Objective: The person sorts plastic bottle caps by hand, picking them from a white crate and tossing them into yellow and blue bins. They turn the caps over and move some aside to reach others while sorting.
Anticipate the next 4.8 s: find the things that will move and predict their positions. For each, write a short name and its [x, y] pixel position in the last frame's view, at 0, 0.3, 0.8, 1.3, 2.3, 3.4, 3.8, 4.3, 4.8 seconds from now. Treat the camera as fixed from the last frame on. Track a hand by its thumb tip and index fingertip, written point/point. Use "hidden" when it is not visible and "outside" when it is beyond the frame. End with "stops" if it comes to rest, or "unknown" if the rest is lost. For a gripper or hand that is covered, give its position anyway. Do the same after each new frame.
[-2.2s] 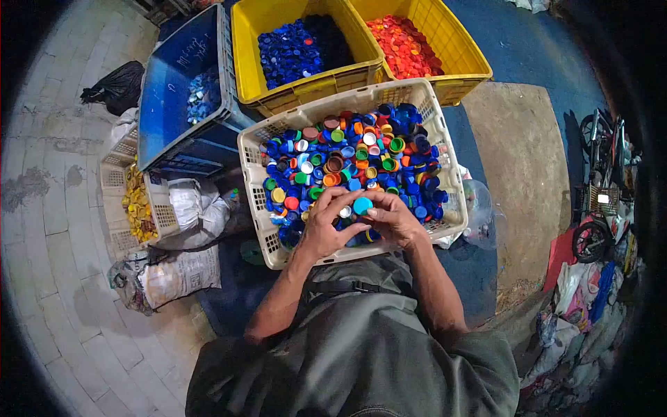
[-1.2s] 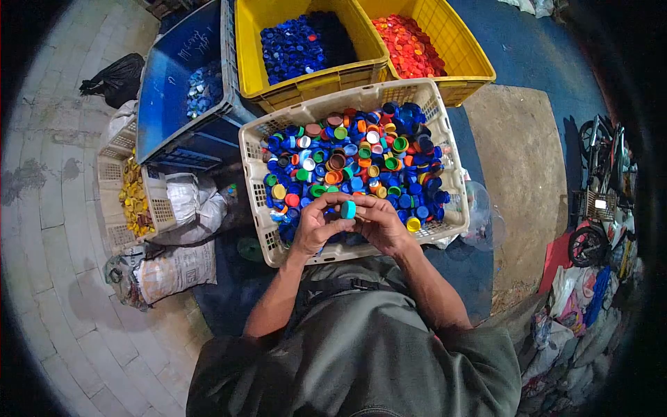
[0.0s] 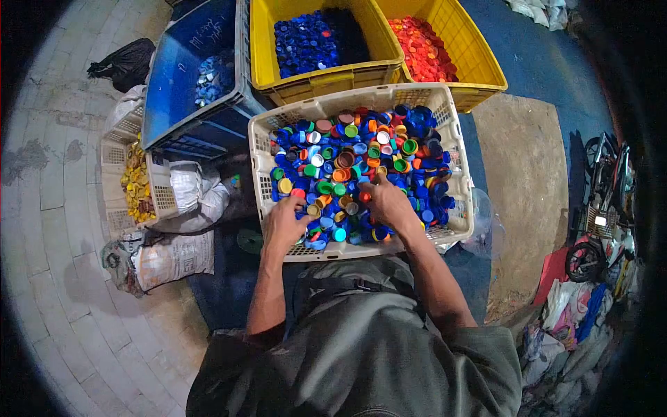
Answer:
handful of orange caps: [366, 196] [377, 197] [396, 199] hidden hidden hidden [394, 190] [404, 194] [404, 195]
handful of red and orange caps: hidden hidden hidden hidden [318, 192] hidden hidden hidden [347, 179]
left hand: [310, 217]/[301, 204] [292, 201]/[285, 189] [347, 185]/[333, 169] [328, 174]/[323, 167] [335, 187]/[329, 182] [345, 179]/[337, 176] [351, 182]/[342, 165] [349, 175]/[344, 172] [343, 164]/[357, 163]
right hand: [373, 197]/[366, 188] [368, 199]/[367, 196] [393, 186]/[386, 181] [363, 188]/[370, 185] [362, 172]/[368, 170] [375, 167]/[380, 162] [393, 190]/[397, 194] [405, 193]/[408, 190] [412, 203]/[401, 175]

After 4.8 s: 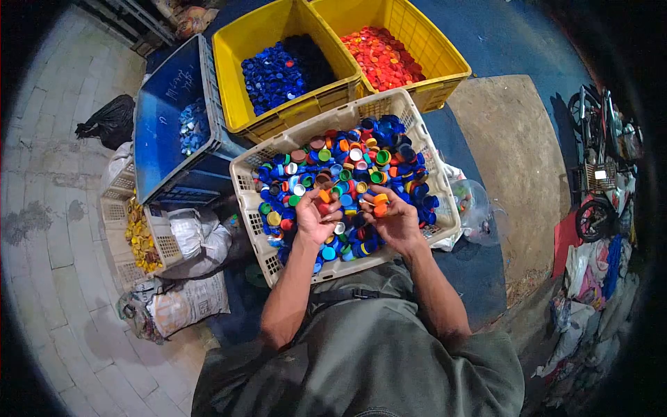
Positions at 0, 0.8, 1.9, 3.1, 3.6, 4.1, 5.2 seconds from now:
handful of orange caps: [379, 205] [394, 170] hidden hidden hidden hidden hidden
handful of red and orange caps: [324, 202] [364, 160] hidden hidden hidden hidden hidden
large light blue cap: hidden hidden hidden [322, 198] [322, 198] [307, 220] [283, 203]
left hand: [318, 189]/[330, 185] [369, 165]/[373, 152] [296, 202]/[277, 194] [317, 178]/[311, 171] [382, 247]/[384, 229] [316, 230]/[299, 203] [291, 216]/[283, 200]
right hand: [388, 212]/[373, 187] [387, 171]/[384, 162] [399, 188]/[415, 167] [335, 174]/[346, 157] [400, 198]/[397, 176] [384, 215]/[384, 191] [380, 221]/[378, 211]

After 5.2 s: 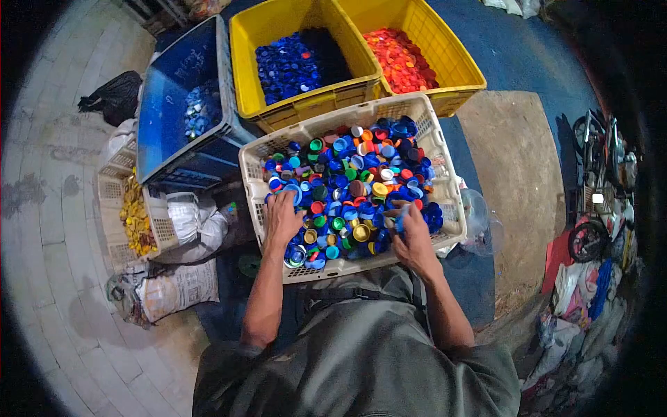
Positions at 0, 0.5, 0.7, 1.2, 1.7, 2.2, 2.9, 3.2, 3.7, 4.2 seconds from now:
large light blue cap: [292, 195] [320, 184] [391, 204] [442, 217] [470, 223] [438, 213] [433, 231] [431, 240] [492, 244] hidden
large blue cap: hidden hidden hidden hidden hidden [405, 169] [408, 197] [442, 203] [498, 233] hidden
blue plastic scrap: [400, 221] [437, 257] hidden hidden hidden hidden hidden hidden hidden hidden
small sky blue cap: hidden hidden hidden hidden hidden hidden hidden [388, 186] [374, 189] [380, 192]
left hand: [299, 210]/[293, 193] [316, 185]/[314, 178] [384, 199]/[385, 192] [446, 197]/[446, 193] [402, 139]/[402, 130] [395, 160]/[411, 162] [391, 206]/[393, 194] [388, 188]/[391, 186] [368, 186]/[368, 183] [379, 192]/[377, 185]
right hand: [394, 223]/[392, 212] [453, 272]/[444, 255] [446, 275]/[439, 250] [455, 220]/[455, 208] [486, 228]/[485, 219] [439, 204]/[447, 188] [400, 210]/[416, 183] [443, 213]/[438, 190] [510, 236]/[499, 230] [510, 235]/[507, 233]

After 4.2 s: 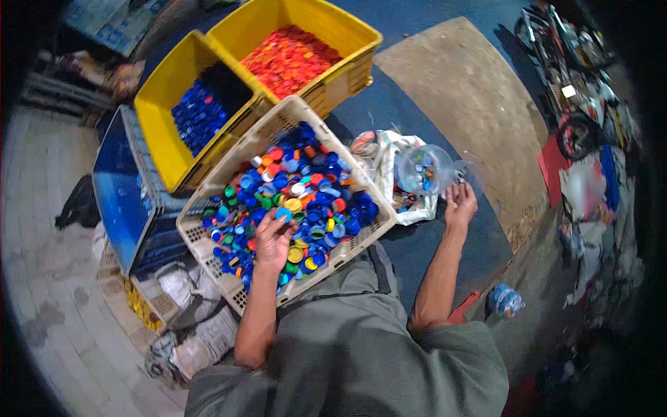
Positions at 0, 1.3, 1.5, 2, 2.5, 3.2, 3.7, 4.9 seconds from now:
left hand: [281, 218]/[279, 211] [263, 255]/[258, 251] [258, 253]/[252, 247] [267, 244]/[257, 238] [265, 241]/[259, 235] [256, 247]/[255, 246] [275, 239]/[270, 233] [257, 243]/[253, 234]
right hand: [468, 185]/[466, 183] [307, 242]/[299, 230] [303, 242]/[300, 231] [304, 219]/[305, 215] [291, 228]/[296, 227] [287, 226]/[291, 225] [309, 215]/[303, 217] [286, 229]/[290, 229]

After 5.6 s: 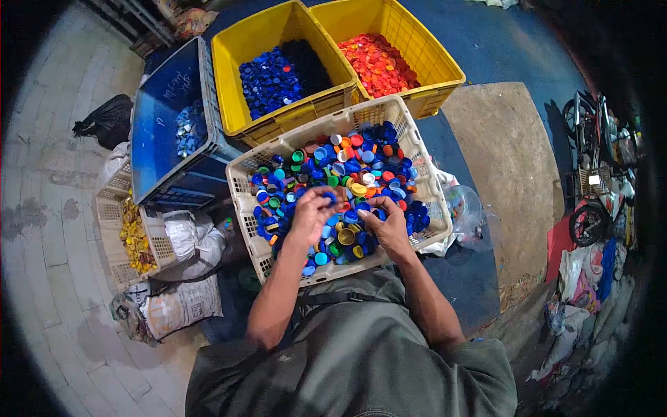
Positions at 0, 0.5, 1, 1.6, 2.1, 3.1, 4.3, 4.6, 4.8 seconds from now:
handful of dark blue caps: [373, 212] [360, 208] [301, 85] hidden hidden hidden hidden hidden hidden
handful of dark blue caps: [328, 198] [327, 212] [282, 93] hidden hidden hidden hidden hidden hidden
yellow bottle cap: hidden hidden hidden hidden hidden [336, 192] [359, 152] stops
left hand: [328, 196]/[331, 186] [323, 211]/[328, 195] [276, 113]/[283, 108] [327, 212]/[316, 192] [319, 208]/[309, 189] [316, 184]/[336, 176] [326, 195]/[341, 184] [324, 194]/[338, 184] [318, 193]/[331, 185]
right hand: [359, 213]/[365, 207] [363, 210]/[353, 189] [309, 101]/[311, 101] [354, 206]/[356, 179] [343, 206]/[341, 195] [340, 193]/[336, 186] [347, 203]/[350, 193] [366, 183]/[369, 174] [357, 199]/[364, 189]

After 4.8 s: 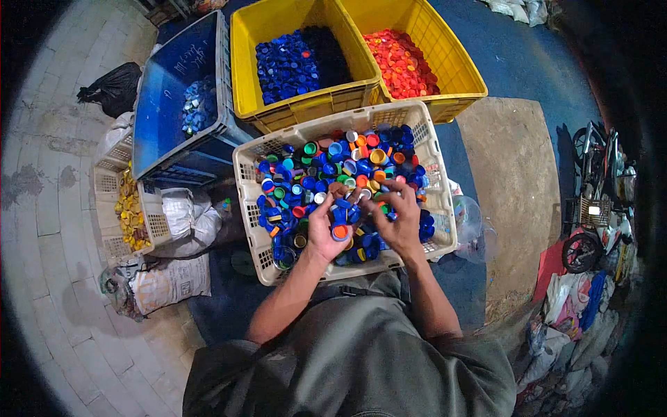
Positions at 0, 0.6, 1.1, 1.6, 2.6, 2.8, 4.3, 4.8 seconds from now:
blue cap with yellow insert: hidden hidden hidden [345, 219] [343, 215] [343, 214] [354, 203] [357, 206]
left hand: [330, 193]/[345, 186] [328, 193]/[342, 188] [334, 197]/[351, 193] [331, 197]/[353, 194] [329, 195]/[352, 194] [325, 195]/[347, 189] [357, 212]/[353, 197] [349, 207]/[353, 203]
right hand: [371, 206]/[379, 196] [356, 221]/[363, 215] [365, 226]/[367, 192] [359, 220]/[356, 200] [353, 220]/[358, 209] [348, 226]/[356, 213] [365, 200]/[363, 209] [358, 211]/[365, 205]

